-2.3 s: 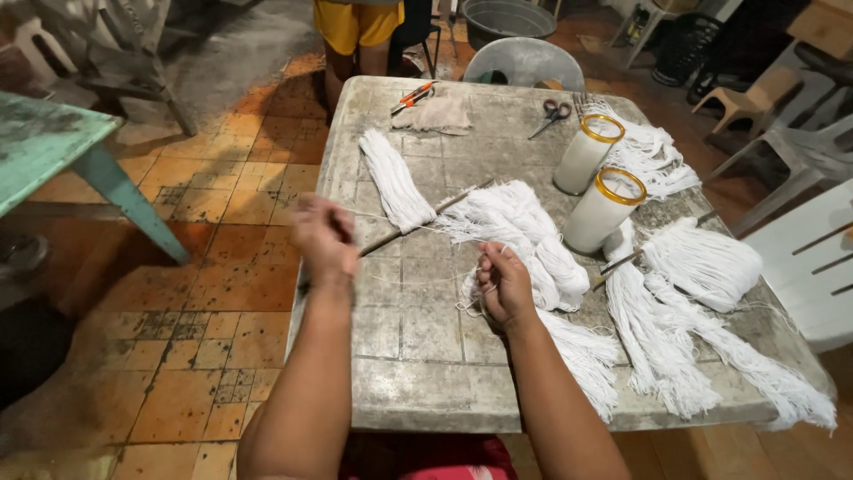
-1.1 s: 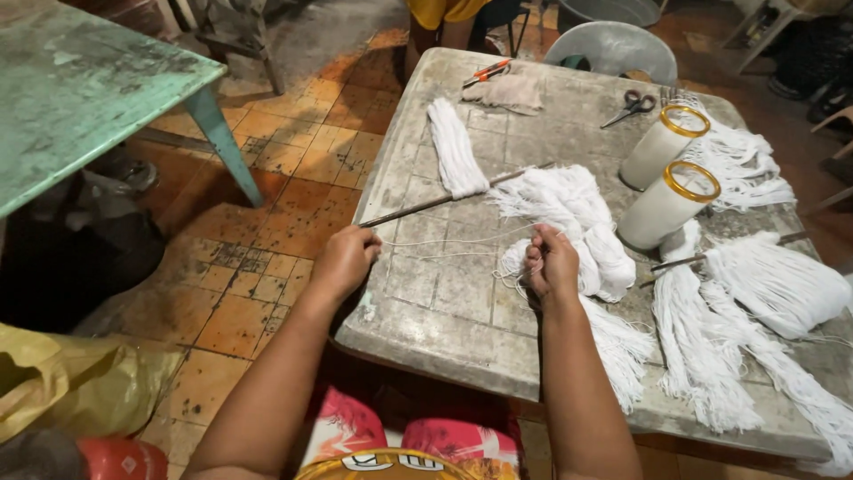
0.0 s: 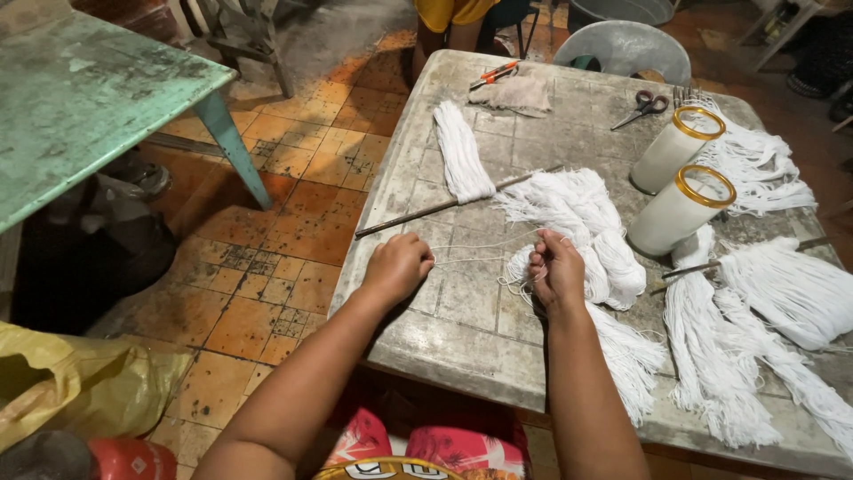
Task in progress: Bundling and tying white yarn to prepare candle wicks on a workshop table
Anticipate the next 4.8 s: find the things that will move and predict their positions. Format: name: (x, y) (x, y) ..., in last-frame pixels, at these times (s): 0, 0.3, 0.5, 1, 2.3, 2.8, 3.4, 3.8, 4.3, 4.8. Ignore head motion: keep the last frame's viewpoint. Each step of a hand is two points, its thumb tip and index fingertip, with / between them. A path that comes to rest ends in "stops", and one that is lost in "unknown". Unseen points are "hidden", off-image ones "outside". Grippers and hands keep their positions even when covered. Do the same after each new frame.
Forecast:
small bunch of white yarn strands: (520, 249) (531, 253) (545, 261) (536, 241) (520, 277) (525, 253) (528, 252) (534, 260) (660, 288) (589, 248)
left hand: (431, 265)/(426, 263) (424, 260)/(421, 249) (392, 243)/(384, 233) (370, 242)/(372, 235) (527, 265)/(528, 253) (516, 244)/(514, 239) (522, 243)/(520, 235) (527, 248)/(528, 239) (519, 256)/(519, 250) (526, 290)/(515, 283)
right hand: (546, 231)/(542, 232) (566, 228)/(563, 230) (580, 230)/(579, 238) (520, 232)/(539, 217) (507, 247)/(498, 231) (521, 242)/(521, 245) (528, 239)/(529, 239) (557, 240)/(544, 217) (662, 293)/(716, 252) (633, 208)/(605, 205)

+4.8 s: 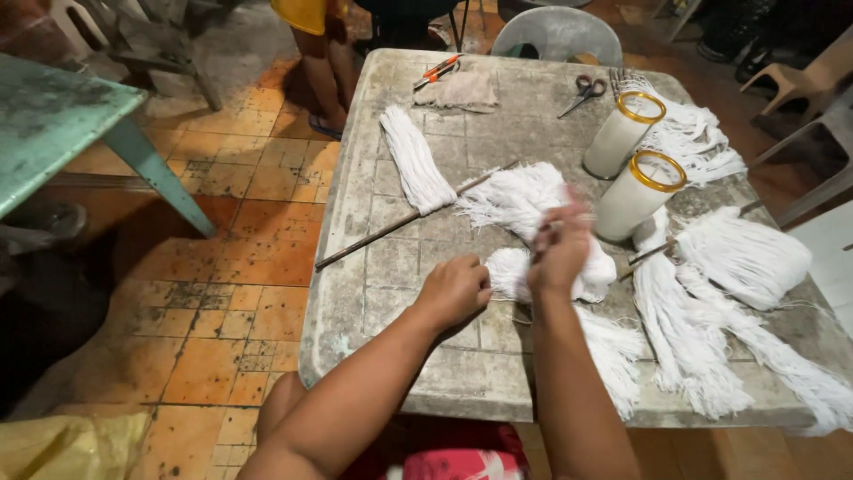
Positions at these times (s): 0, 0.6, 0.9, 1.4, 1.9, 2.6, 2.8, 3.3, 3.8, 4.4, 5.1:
small bunch of white yarn strands: (549, 247) (527, 230) (480, 255) (443, 277) (479, 274) (484, 262) (481, 266) (484, 270) (483, 265) (491, 250) (472, 243)
left hand: (493, 294)/(481, 289) (204, 212)/(214, 205) (373, 238)/(371, 244) (380, 243)/(381, 241) (340, 245)/(342, 222) (375, 310)/(367, 313) (333, 300)/(332, 295) (359, 303)/(347, 303) (378, 321)/(371, 320) (311, 302)/(303, 294) (463, 246)/(461, 242)
right hand: (586, 202)/(559, 202) (525, 212)/(519, 206) (461, 251)/(454, 244) (432, 281)/(431, 278) (455, 273)/(454, 267) (502, 223)/(498, 231) (503, 223)/(498, 229) (504, 222)/(498, 228) (497, 221)/(496, 227) (481, 231)/(486, 228) (459, 240)/(462, 238)

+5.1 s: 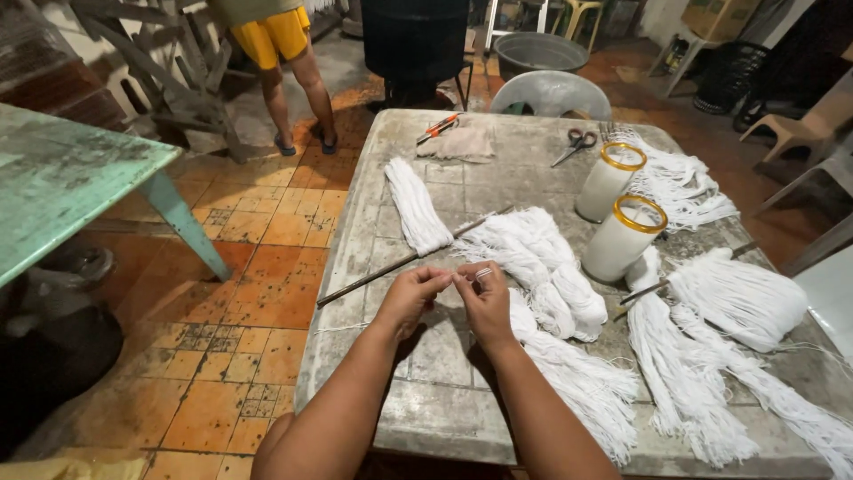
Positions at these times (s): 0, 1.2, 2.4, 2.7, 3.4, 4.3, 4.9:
small bunch of white yarn strands: (464, 277) (467, 281) (530, 283) (638, 338) (506, 298) (494, 292) (484, 298)
left hand: (455, 280)/(454, 277) (457, 272)/(458, 272) (472, 285)/(472, 281) (478, 309)/(473, 312) (466, 293)/(468, 299) (327, 265)/(337, 232) (469, 332)/(487, 340)
right hand: (451, 275)/(454, 273) (461, 272)/(461, 274) (568, 263)/(551, 233) (728, 310)/(753, 251) (538, 247)/(520, 234) (517, 246)/(499, 239) (527, 262)/(496, 249)

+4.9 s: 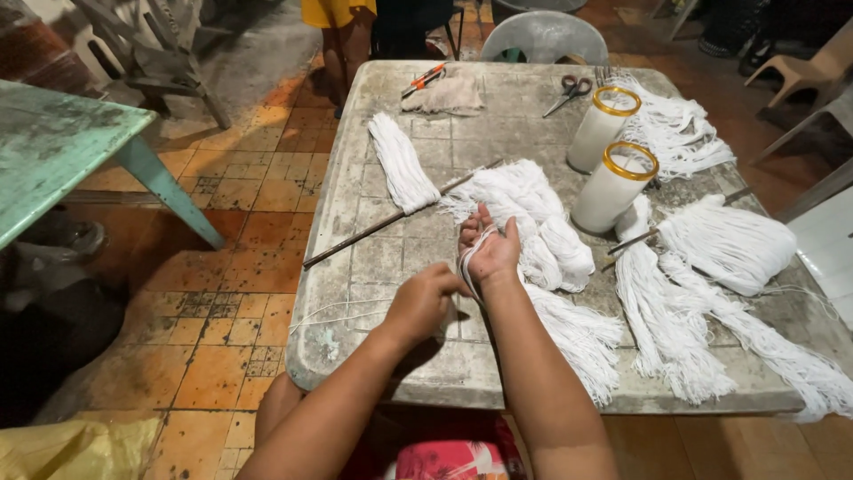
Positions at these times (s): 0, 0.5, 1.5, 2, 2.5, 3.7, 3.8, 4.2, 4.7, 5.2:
small bunch of white yarn strands: (469, 256) (473, 251) (473, 255) (469, 260) (439, 263) (471, 255) (472, 255) (470, 256) (474, 231) (457, 228)
left hand: (449, 290)/(467, 297) (467, 289)/(479, 269) (468, 293)/(479, 273) (446, 288)/(464, 294) (425, 255)/(430, 235) (365, 270)/(359, 266) (372, 280)/(363, 279) (373, 302)/(364, 301) (329, 264)/(328, 270) (443, 226)/(443, 219)
right hand: (513, 217)/(481, 205) (512, 221)/(478, 208) (514, 222)/(480, 208) (517, 219)/(485, 209) (427, 248)/(449, 268) (483, 205)/(482, 211) (484, 206)/(483, 210) (483, 205)/(483, 211) (461, 211)/(464, 211) (433, 223)/(436, 216)

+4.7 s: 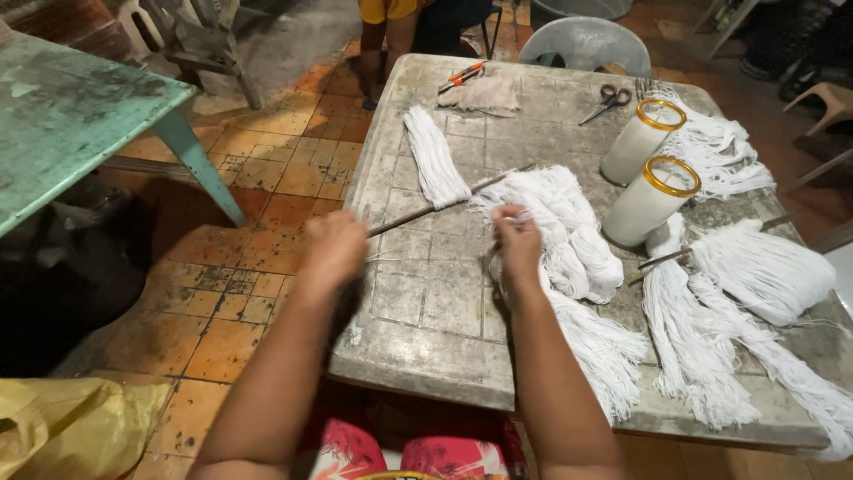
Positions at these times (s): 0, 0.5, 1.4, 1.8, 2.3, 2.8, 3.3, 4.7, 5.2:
small bunch of white yarn strands: (505, 235) (488, 230) (477, 264) (485, 231) (484, 233) (501, 233) (490, 254) (519, 262) (481, 269)
left hand: (356, 254)/(355, 261) (475, 227)/(474, 220) (481, 236)/(478, 227) (469, 222)/(464, 216) (475, 224)/(476, 221) (474, 228)/(473, 224) (486, 234)/(488, 228) (312, 161)/(310, 167) (465, 246)/(467, 240)
right hand: (494, 214)/(497, 214) (466, 223)/(469, 217) (466, 229)/(461, 235) (473, 228)/(473, 228) (478, 223)/(476, 223) (498, 218)/(493, 226) (471, 255)/(498, 201) (551, 217)/(535, 204) (467, 251)/(457, 242)

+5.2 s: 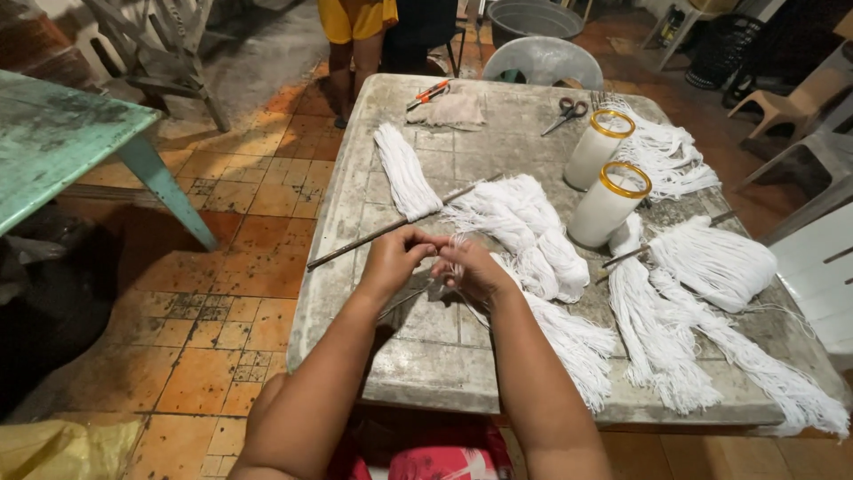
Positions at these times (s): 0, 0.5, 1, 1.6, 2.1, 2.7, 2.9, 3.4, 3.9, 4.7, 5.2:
small bunch of white yarn strands: (450, 267) (473, 265) (473, 261) (470, 261) (477, 258) (472, 235) (457, 237) (470, 234) (450, 277) (466, 234) (471, 253)
left hand: (434, 245)/(435, 240) (375, 274)/(379, 268) (338, 271)/(340, 265) (376, 270)/(372, 269) (371, 269)/(369, 255) (336, 264)/(329, 256) (419, 218)/(429, 216) (448, 233)/(448, 230) (458, 249)/(457, 241) (452, 226)/(452, 225) (463, 231)/(463, 225)
right hand: (437, 250)/(427, 244) (484, 217)/(480, 219) (493, 216)/(489, 218) (488, 215)/(484, 218) (496, 211)/(494, 215) (455, 219)/(459, 215) (428, 232)/(435, 227) (447, 226)/(450, 221) (438, 245)/(442, 246) (453, 229)/(457, 223) (489, 220)/(485, 231)

